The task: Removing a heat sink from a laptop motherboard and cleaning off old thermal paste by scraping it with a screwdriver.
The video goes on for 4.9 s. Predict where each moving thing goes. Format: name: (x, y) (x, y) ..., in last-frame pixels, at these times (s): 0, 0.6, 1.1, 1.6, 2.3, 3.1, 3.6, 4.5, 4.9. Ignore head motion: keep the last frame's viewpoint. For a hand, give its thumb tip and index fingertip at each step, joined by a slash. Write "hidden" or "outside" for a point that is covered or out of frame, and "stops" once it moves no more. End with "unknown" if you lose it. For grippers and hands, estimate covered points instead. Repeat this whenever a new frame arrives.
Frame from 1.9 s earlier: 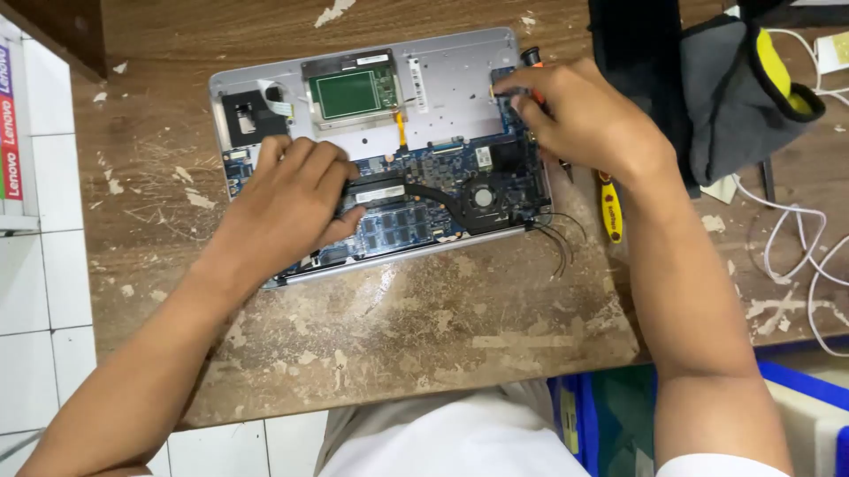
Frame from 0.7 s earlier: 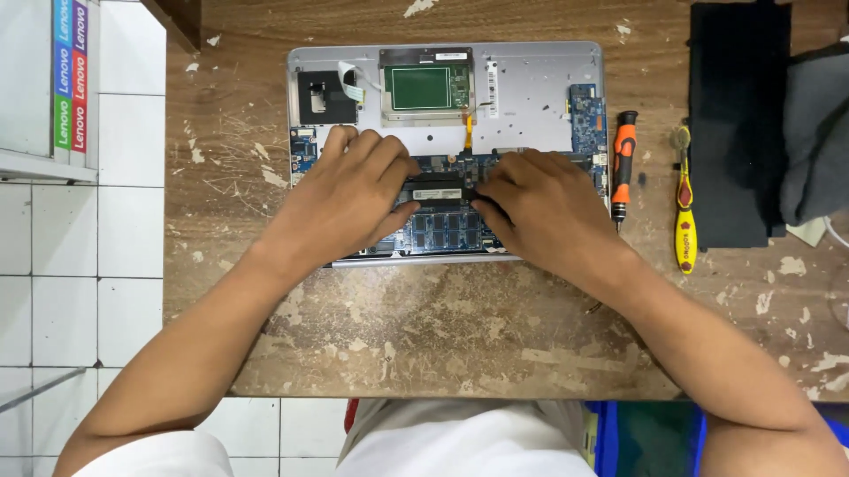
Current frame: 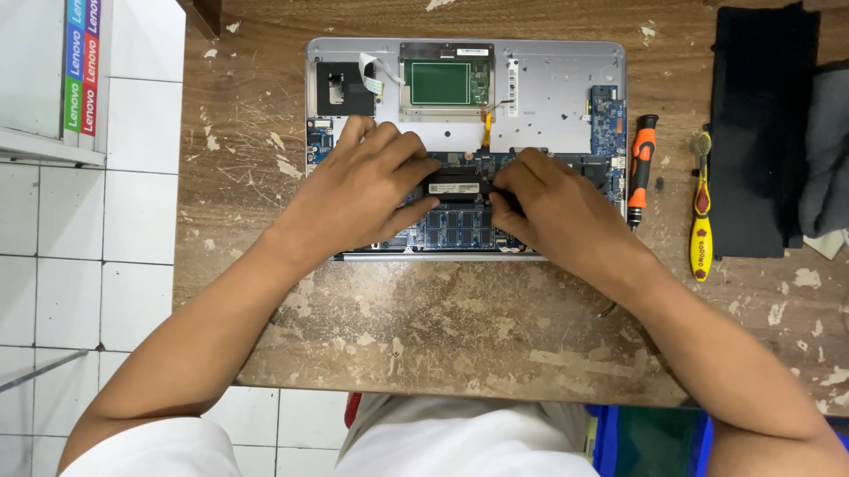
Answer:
open silver laptop with blue motherboard: (466, 150) (466, 150) (466, 150) (466, 150) (464, 144) (481, 77) stops
black and copper heat sink: (454, 186) (445, 187) (454, 184) (515, 178) (538, 164) (508, 191) (491, 242) (481, 274) (487, 272)
left hand: (439, 207)/(433, 166) (416, 200)/(407, 165) (397, 140)/(392, 153) (408, 148)/(411, 141) (463, 266)/(472, 225) (480, 195)/(473, 151) (428, 171)/(442, 187) (429, 281)/(431, 270) (443, 284)/(415, 271)
right hand: (494, 198)/(500, 186) (498, 199)/(503, 187) (515, 193)/(516, 184) (556, 187)/(564, 171) (560, 173)/(569, 158) (531, 201)/(535, 196) (530, 244)/(535, 234) (530, 269)/(522, 266) (579, 202)/(569, 207)

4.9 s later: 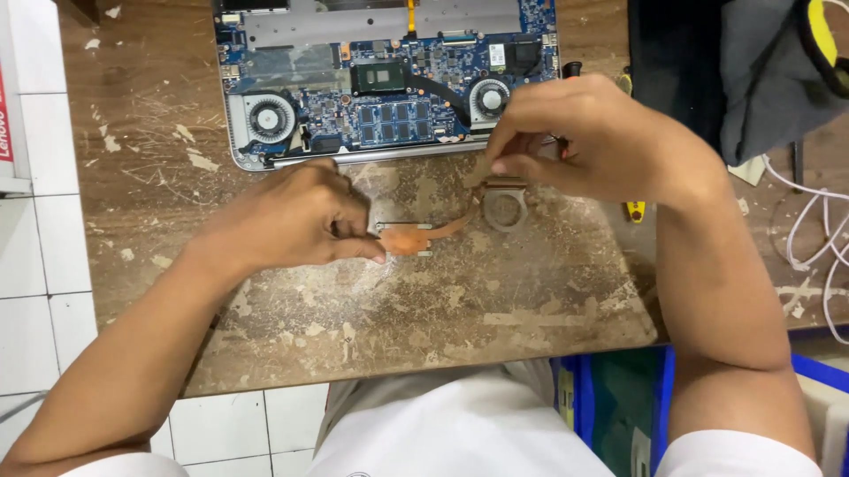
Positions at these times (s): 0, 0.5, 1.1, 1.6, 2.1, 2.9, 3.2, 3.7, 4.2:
black and copper heat sink: (402, 240) (405, 234) (401, 241) (370, 235) (339, 231) (341, 229) (345, 227) stops
yellow toothbrush: (635, 208) (635, 208) (644, 137) (504, 217) (495, 183) (502, 170) (496, 177) (483, 193) (498, 168)
orange and black screwdriver: (568, 113) (568, 113) (568, 113) (568, 113) (568, 113) (597, 109) stops
left hand: (384, 263)/(354, 254) (413, 273)/(420, 216) (417, 257)/(439, 219) (416, 253)/(384, 225) (396, 216)/(372, 203) (422, 217)/(429, 175) (423, 217)/(430, 171) (429, 219)/(434, 168) (429, 207)/(431, 162)
right hand: (499, 158)/(491, 166) (605, 103)/(611, 108) (634, 159)/(624, 143) (493, 230)/(476, 211) (482, 181)/(480, 179) (493, 170)/(485, 168) (485, 185)/(495, 189) (472, 195)/(488, 204) (482, 178)/(496, 178)

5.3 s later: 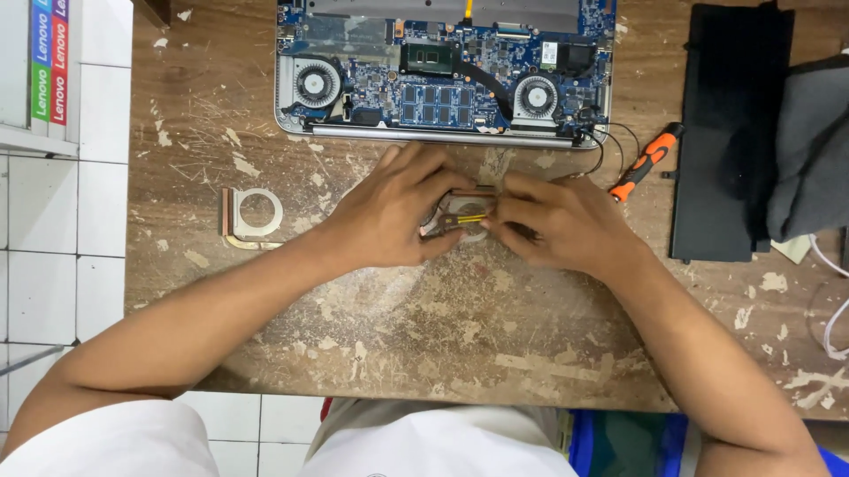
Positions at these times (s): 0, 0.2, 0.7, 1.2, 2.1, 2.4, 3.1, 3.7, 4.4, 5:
yellow toothbrush: (507, 217) (507, 218) (514, 228) (529, 229) (510, 209) (532, 207) (514, 230) (517, 208) (543, 233) (519, 213)
left hand: (460, 235)/(466, 191) (447, 234)/(465, 194) (433, 222)/(460, 201) (440, 219)/(459, 201) (438, 222)/(456, 206) (458, 244)/(460, 201) (467, 250)/(462, 201) stops
right hand: (490, 222)/(511, 228) (491, 227)/(511, 233) (501, 235)/(520, 240) (519, 243)/(531, 243) (486, 217)/(505, 219) (516, 213)/(531, 212) (497, 238)/(504, 240) (502, 214)/(515, 219) (534, 244)/(539, 242) (501, 214)/(515, 228)

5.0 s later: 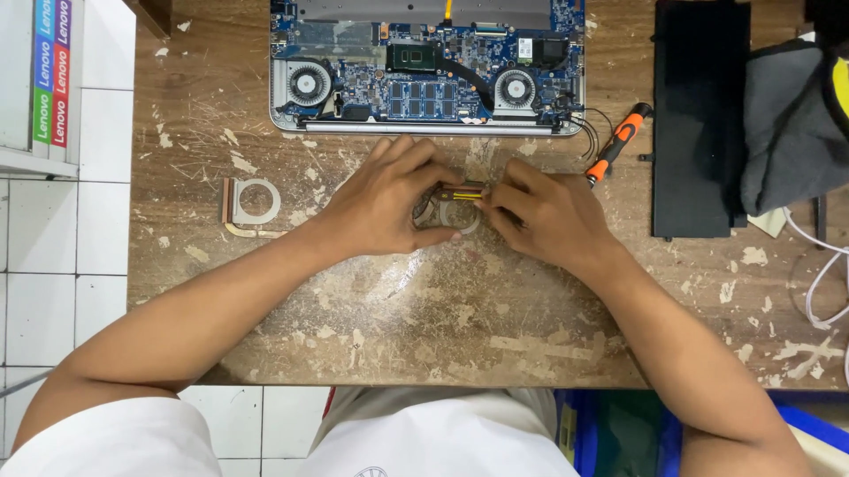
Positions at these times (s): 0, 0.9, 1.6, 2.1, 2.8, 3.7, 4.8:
yellow toothbrush: (504, 197) (508, 194) (522, 193) (523, 192) (533, 197) (508, 196) (487, 191)
right hand: (488, 200)/(502, 212) (494, 188)/(511, 209) (505, 192)/(523, 205) (505, 193)/(524, 202) (518, 201)/(531, 205) (492, 199)/(506, 205) (473, 199)/(479, 203)

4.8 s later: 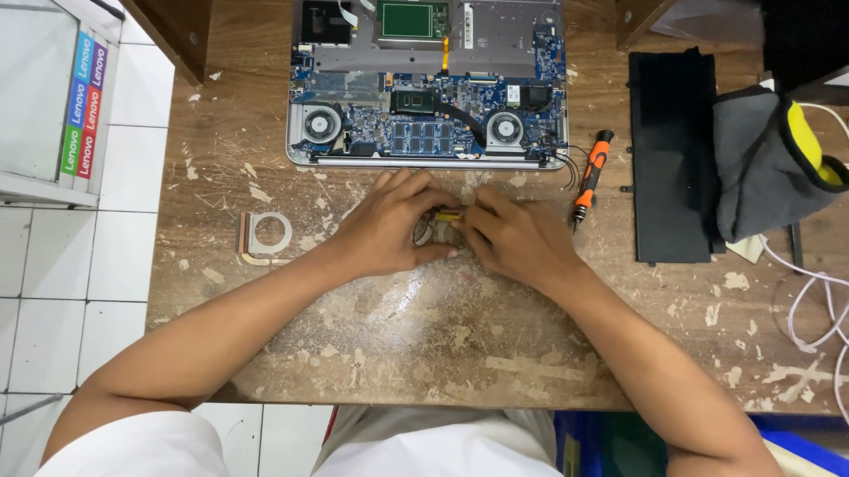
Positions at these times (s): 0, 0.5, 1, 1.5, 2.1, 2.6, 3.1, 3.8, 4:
yellow toothbrush: (482, 219) (483, 221) (485, 222) (475, 239) (475, 235) (470, 251) (479, 243) (514, 227) (508, 227)
left hand: (448, 253)/(452, 207) (448, 253)/(452, 207) (447, 252)/(450, 207) (447, 255)/(451, 206) (430, 204)/(454, 207) (431, 210)/(449, 222) stops
right hand: (469, 226)/(475, 230) (472, 229)/(480, 233) (475, 224)/(482, 232) (464, 242)/(471, 250) (465, 237)/(471, 243) (458, 248)/(470, 260) (469, 242)/(479, 253) (499, 232)/(511, 233) (493, 233)/(507, 237)

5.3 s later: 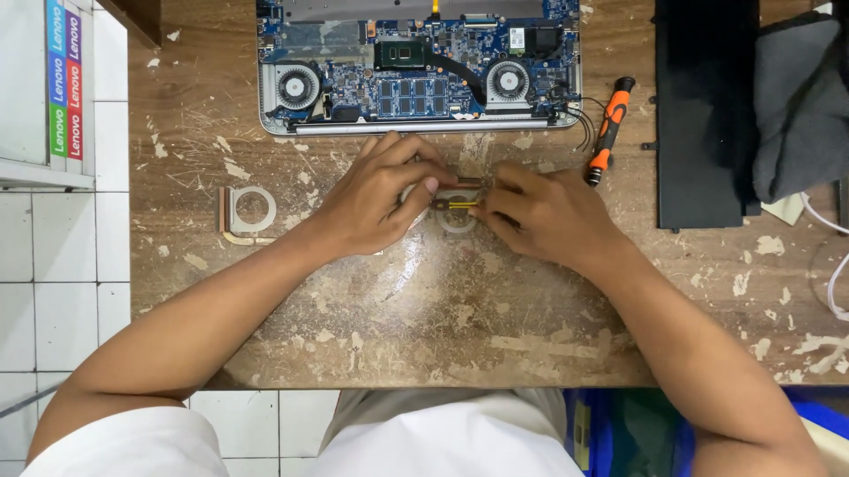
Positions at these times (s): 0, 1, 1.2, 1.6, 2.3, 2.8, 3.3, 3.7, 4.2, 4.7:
yellow toothbrush: (497, 204) (512, 195) (497, 195) (528, 193) (497, 210) (520, 189) (491, 196) (517, 192) (548, 175) (582, 208)
left hand: (432, 182)/(446, 189) (432, 182)/(447, 188) (433, 183)/(447, 187) (434, 183)/(446, 188) (436, 184)/(446, 188) (435, 182)/(448, 187) (436, 179)/(446, 185) (436, 180)/(446, 186) (417, 205)/(415, 175) (354, 259)/(352, 232)
right hand: (482, 209)/(495, 214) (497, 201)/(507, 206) (484, 203)/(494, 208) (513, 197)/(525, 200) (488, 212)/(497, 221) (506, 188)/(520, 199) (477, 201)/(485, 205) (500, 197)/(519, 200) (532, 180)/(547, 181) (451, 224)/(450, 188)

